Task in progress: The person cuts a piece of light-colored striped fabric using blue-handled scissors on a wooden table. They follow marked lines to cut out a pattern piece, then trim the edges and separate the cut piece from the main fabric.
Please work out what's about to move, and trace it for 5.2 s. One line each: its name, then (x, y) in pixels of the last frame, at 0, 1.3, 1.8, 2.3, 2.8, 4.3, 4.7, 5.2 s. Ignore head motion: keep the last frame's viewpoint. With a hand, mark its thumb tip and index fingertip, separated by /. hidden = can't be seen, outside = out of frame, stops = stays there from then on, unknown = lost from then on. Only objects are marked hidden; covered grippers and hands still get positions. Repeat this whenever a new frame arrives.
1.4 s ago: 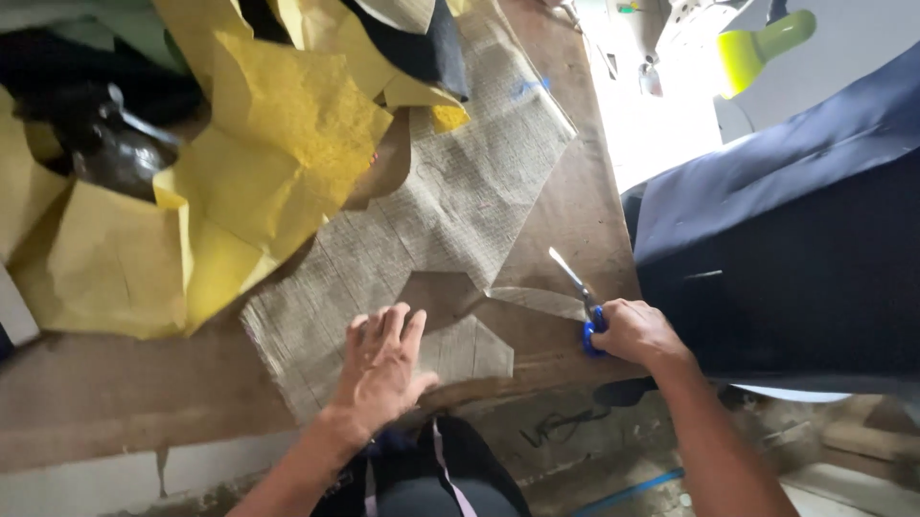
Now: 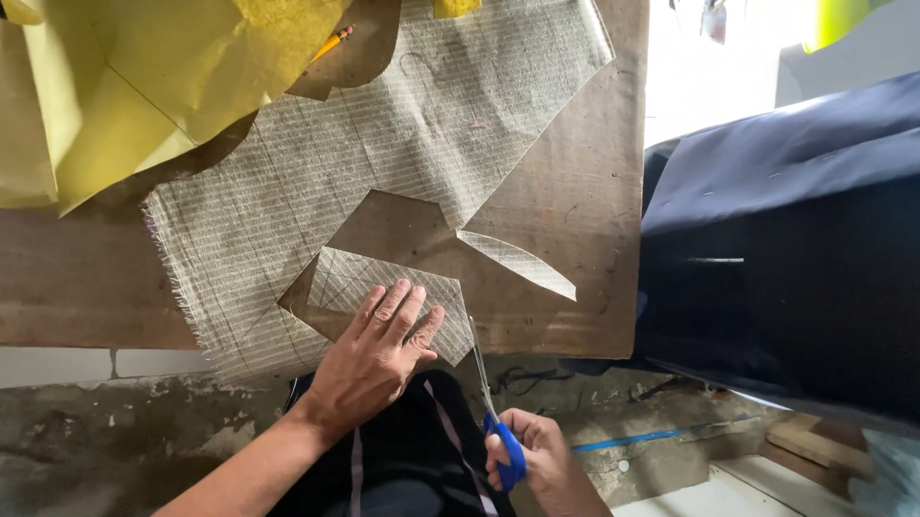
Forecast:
blue-handled scissors: (492, 416) (492, 408) (487, 396) (488, 397) (485, 377) (582, 357) (606, 224) (603, 228)
left hand: (437, 357)/(441, 309) (436, 354)/(440, 309) (434, 352)/(441, 306) (438, 352)/(442, 306) (436, 351)/(443, 305) (451, 398)/(446, 389) (447, 433)/(437, 419) (335, 397)/(329, 377)
right hand: (485, 438)/(493, 446) (484, 433)/(497, 448) (477, 417)/(484, 426) (481, 428)/(487, 429) (476, 401)/(480, 407) (568, 387)/(570, 384) (595, 254)/(618, 261) (558, 300)/(565, 288)

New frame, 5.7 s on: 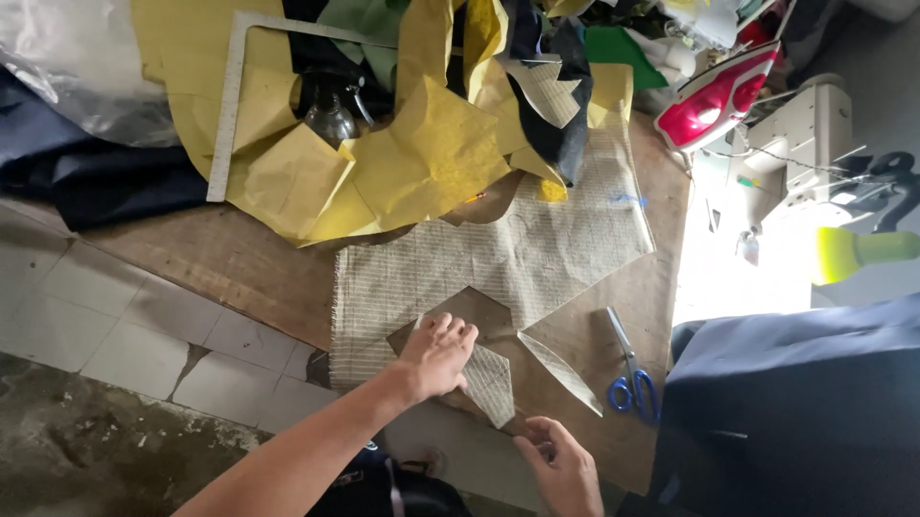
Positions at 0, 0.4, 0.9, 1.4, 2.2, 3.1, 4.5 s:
small striped fabric pattern piece: (471, 369) (459, 302) (408, 286) (434, 251) (407, 284) (374, 234) (411, 281)
left hand: (463, 385)/(468, 339) (445, 305)/(448, 293) (400, 273)/(381, 277) (409, 267)/(421, 262) (388, 282)/(369, 284) (364, 248)/(364, 257) (422, 358)/(386, 309)
right hand: (517, 441)/(527, 428) (522, 447)/(526, 435) (470, 385)/(474, 377) (467, 345)/(466, 329) (469, 339)/(468, 345) (435, 371)/(443, 373) (443, 250)/(439, 244)

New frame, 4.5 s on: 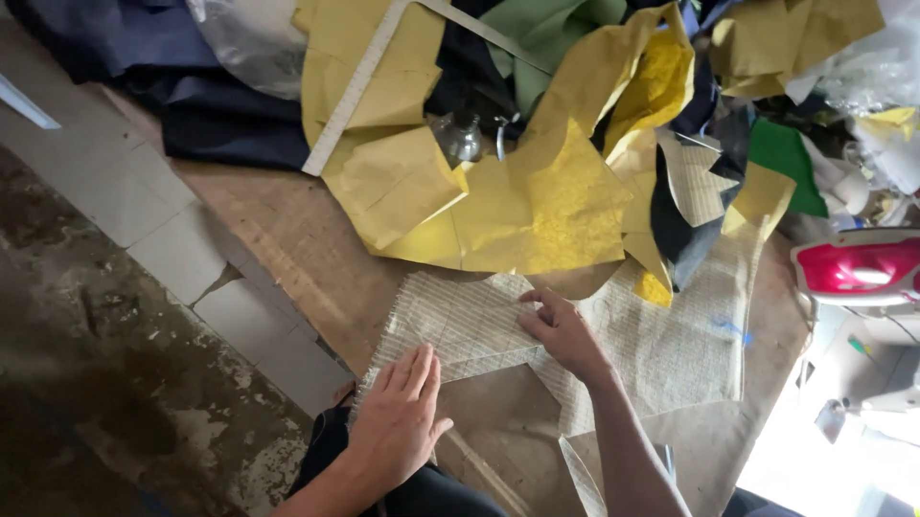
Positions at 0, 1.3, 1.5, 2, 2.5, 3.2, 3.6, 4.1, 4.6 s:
left hand: (452, 424)/(437, 358) (430, 326)/(415, 308) stops
right hand: (520, 318)/(517, 306) (520, 325)/(530, 325) stops

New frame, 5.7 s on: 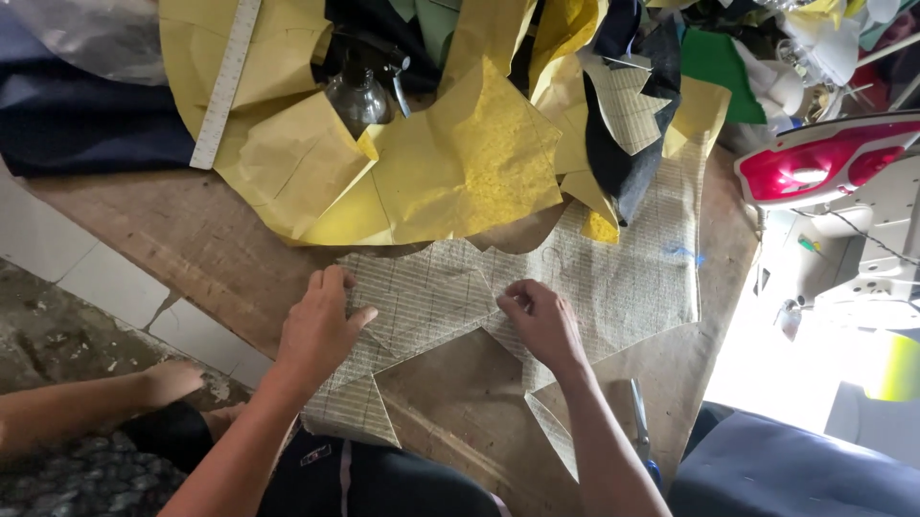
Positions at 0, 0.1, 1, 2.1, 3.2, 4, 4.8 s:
left hand: (370, 312)/(349, 288) (369, 312)/(349, 289) (368, 328)/(358, 309) (417, 400)/(387, 339) (415, 394)/(391, 338) (471, 373)/(466, 309) (481, 372)/(470, 303)
right hand: (492, 301)/(503, 295) (481, 300)/(494, 303) (479, 311)/(488, 314) (481, 305)/(489, 313) (483, 304)/(494, 309) (444, 343)/(461, 288) (510, 243)/(495, 235)

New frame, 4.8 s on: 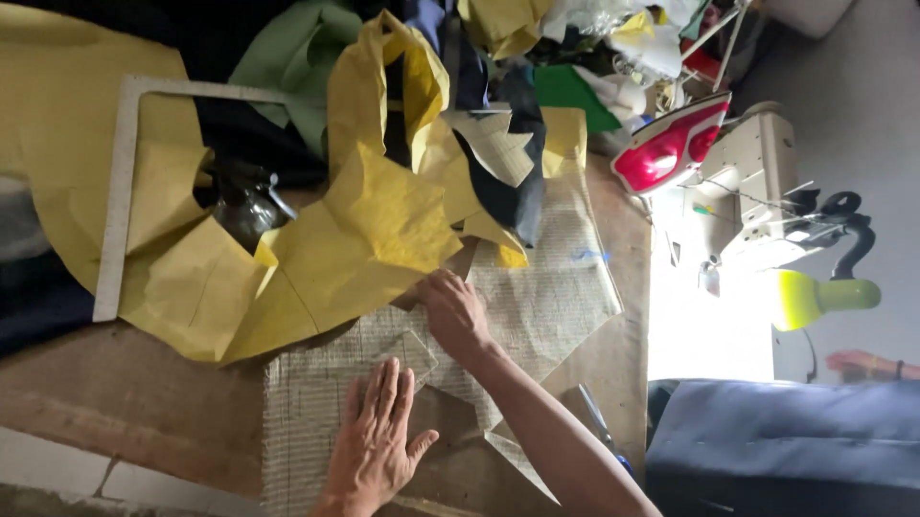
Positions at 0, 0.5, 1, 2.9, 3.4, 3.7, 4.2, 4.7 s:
blue-handled scissors: (604, 431) (604, 431) (604, 431) (604, 431) (604, 431) (604, 431) (604, 431) (605, 466)
orange pencil: hidden (433, 287) (540, 402) hidden hidden hidden (477, 281) (477, 281)
L-shaped metal ruler: (119, 194) (119, 194) (125, 150) (139, 350) outside hidden hidden hidden
left hand: (438, 432)/(407, 370) (440, 427)/(408, 372) (146, 201)/(145, 206) (77, 442)/(80, 451) (65, 376)/(61, 377) unknown
right hand: (432, 301)/(416, 298) (451, 304)/(438, 297) (554, 450)/(541, 439) outside (617, 503)/(636, 470) (594, 424)/(593, 394) (558, 437)/(570, 405) (598, 499)/(614, 479)

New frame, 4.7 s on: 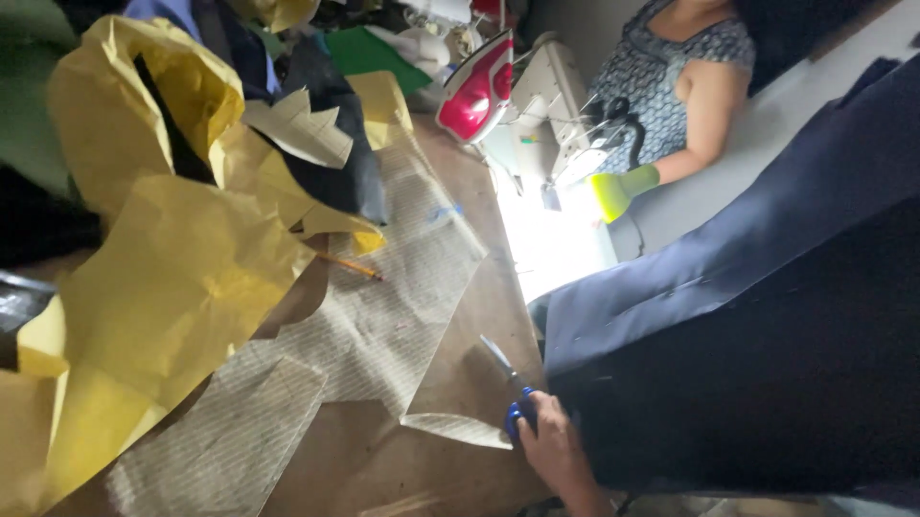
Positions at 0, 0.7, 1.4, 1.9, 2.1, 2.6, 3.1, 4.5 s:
blue-handled scissors: (517, 388) (329, 508) (271, 480) (316, 414) (328, 409) (298, 396) (291, 388) outside
small striped fabric pattern piece: (252, 438) (264, 417) (278, 407) (261, 442) (262, 434) (258, 437) (263, 442) (304, 492)
striped fabric section with frayed edge: (187, 460) (187, 460) (187, 460) (187, 460) (187, 460) (187, 460) (187, 460) (264, 465)
left hand: (126, 449)/(139, 393) (279, 429)/(308, 398) (288, 425)/(313, 397) (292, 430)/(308, 405) (292, 429)/(308, 399) (290, 435)/(312, 404) (282, 447)/(312, 405) outside/(338, 481)
right hand: (523, 415)/(530, 393) (363, 497)/outside (332, 459)/(325, 487) (378, 420)/(399, 419) (388, 422)/(405, 417) (355, 406)/(378, 402) (349, 396)/(367, 390) outside

